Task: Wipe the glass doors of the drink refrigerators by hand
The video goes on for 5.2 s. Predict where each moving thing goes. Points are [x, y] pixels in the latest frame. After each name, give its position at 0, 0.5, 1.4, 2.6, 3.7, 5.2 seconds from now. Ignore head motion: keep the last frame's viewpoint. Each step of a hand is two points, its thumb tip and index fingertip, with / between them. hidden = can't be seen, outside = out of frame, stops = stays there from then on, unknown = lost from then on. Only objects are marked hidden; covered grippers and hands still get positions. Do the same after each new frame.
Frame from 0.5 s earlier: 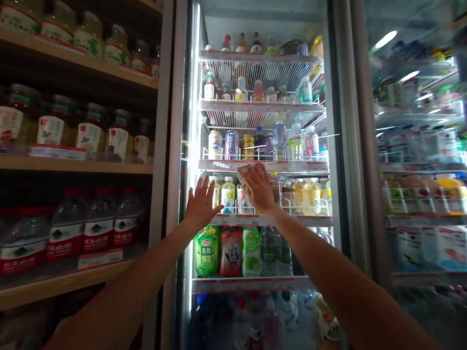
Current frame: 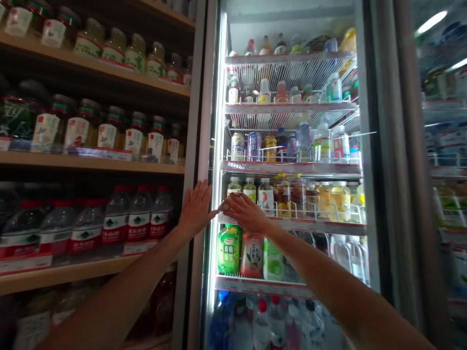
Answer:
small beige wiping cloth: [232, 204] [217, 232] [282, 244] [284, 242] [363, 257] [325, 267]
left hand: [215, 209]/[210, 187] [204, 214]/[202, 190] [258, 238]/[253, 212] [262, 252]/[255, 226] [271, 282]/[270, 257] [272, 283]/[271, 256]
right hand: [234, 212]/[223, 205] [220, 236]/[206, 235] [285, 251]/[271, 244] [292, 250]/[281, 237] [343, 261]/[345, 244] [324, 276]/[315, 259]

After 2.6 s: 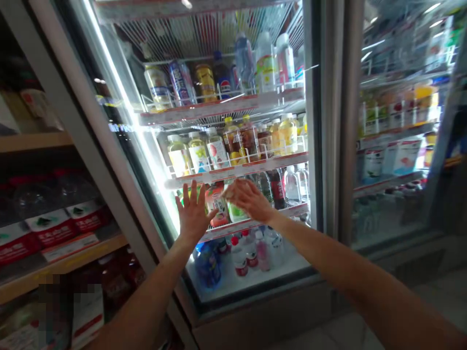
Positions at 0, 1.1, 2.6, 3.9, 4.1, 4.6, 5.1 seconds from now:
small beige wiping cloth: [235, 191] [301, 181] [274, 199] [285, 204] [276, 207] [246, 212] [215, 204]
left hand: [217, 206]/[203, 185] [232, 227]/[226, 207] [233, 227]/[226, 207] [233, 227]/[227, 208] [232, 228]/[227, 208] [244, 234]/[243, 217] [228, 216]/[231, 207]
right hand: [244, 195]/[231, 187] [287, 190]/[288, 175] [273, 207]/[265, 196] [281, 212]/[278, 197] [273, 215]/[274, 200] [255, 222]/[253, 204] [259, 194]/[255, 179]

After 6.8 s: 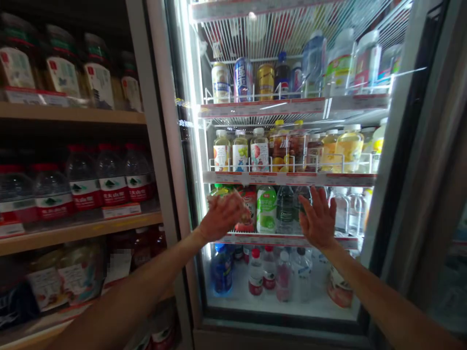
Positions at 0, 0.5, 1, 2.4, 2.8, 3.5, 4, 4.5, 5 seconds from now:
small beige wiping cloth: [228, 202] [261, 228] [290, 174] [317, 180] [271, 159] [210, 135] [259, 151] [276, 134] [321, 123]
left hand: [234, 216]/[243, 208] [254, 227]/[268, 226] [292, 198]/[305, 187] [317, 204]/[334, 196] [276, 185]/[288, 174] [223, 154]/[227, 135] [257, 158]/[269, 144] [255, 159]/[247, 126] unknown
right hand: [299, 212]/[300, 196] [302, 213]/[302, 196] [361, 223]/[368, 200] [382, 225]/[386, 201] [321, 186]/[321, 165] [302, 188]/[296, 171] [302, 190]/[295, 173] [250, 148]/[250, 127] [302, 136]/[307, 114]

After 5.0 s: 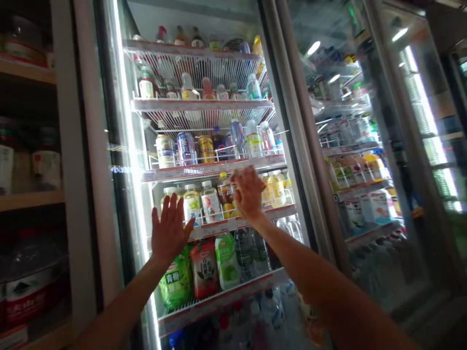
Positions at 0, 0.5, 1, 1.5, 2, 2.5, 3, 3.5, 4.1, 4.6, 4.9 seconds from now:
small beige wiping cloth: [247, 181] [240, 187] [233, 210] [250, 212] [237, 221] [279, 226] [308, 230] [293, 243] [273, 259] [298, 255] [276, 271]
right hand: [238, 191]/[237, 175] [238, 198]/[235, 183] [238, 222]/[231, 210] [244, 225]/[241, 219] [236, 235]/[227, 224] [269, 235]/[267, 219] [292, 237]/[301, 221] unknown

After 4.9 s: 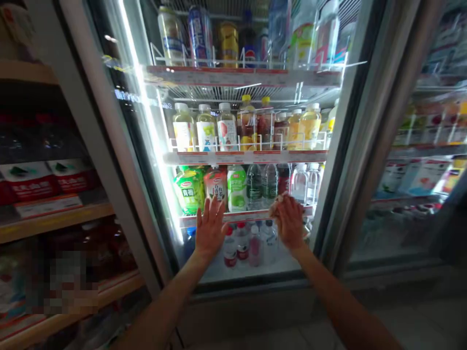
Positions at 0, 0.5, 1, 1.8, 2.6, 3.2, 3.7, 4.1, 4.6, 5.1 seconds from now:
small beige wiping cloth: [283, 206] [311, 212] [293, 198] [181, 195] [203, 184] [258, 168] [321, 150] [280, 141] [335, 80] [257, 77]
left hand: [227, 221]/[224, 202] [222, 231]/[223, 213] [198, 236]/[192, 218] [156, 251]/[147, 231] [169, 223]/[160, 202] [213, 199]/[208, 178] [207, 181]/[199, 159] [180, 155]/[167, 133] [172, 136]/[158, 115] [168, 128]/[155, 105]
right hand: [281, 214]/[284, 199] [293, 218]/[304, 205] [279, 211]/[289, 197] [189, 218]/[174, 208] [208, 200]/[192, 189] [256, 185]/[244, 172] [313, 163]/[317, 144] [312, 125]/[317, 101] [310, 99]/[316, 65] [253, 96]/[249, 68]

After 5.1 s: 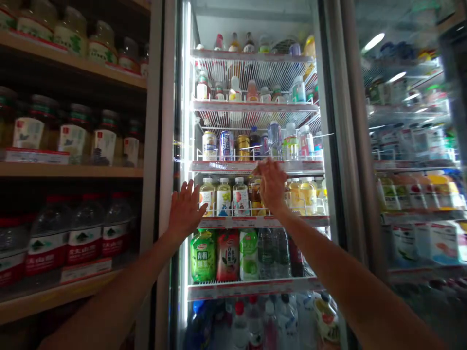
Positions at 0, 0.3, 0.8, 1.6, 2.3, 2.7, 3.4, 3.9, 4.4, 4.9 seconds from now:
small beige wiping cloth: [267, 171] [257, 156] [193, 190] [263, 211] [311, 202] [318, 208] [320, 209] [282, 228] [270, 214] [230, 199]
left hand: [204, 202]/[198, 186] [191, 208]/[185, 190] [179, 211]/[172, 191] [234, 231]/[226, 211] [247, 232]/[238, 211] [252, 238]/[245, 216] [250, 249]/[248, 227] [248, 253]/[246, 231] [271, 239]/[269, 219] [239, 210]/[237, 193]
right hand: [265, 181]/[261, 166] [246, 170]/[245, 155] [200, 199]/[186, 190] [259, 212]/[259, 207] [303, 212]/[305, 197] [308, 214]/[311, 198] [303, 216]/[308, 201] [281, 236]/[278, 220] [276, 232]/[278, 211] [296, 223]/[297, 207]

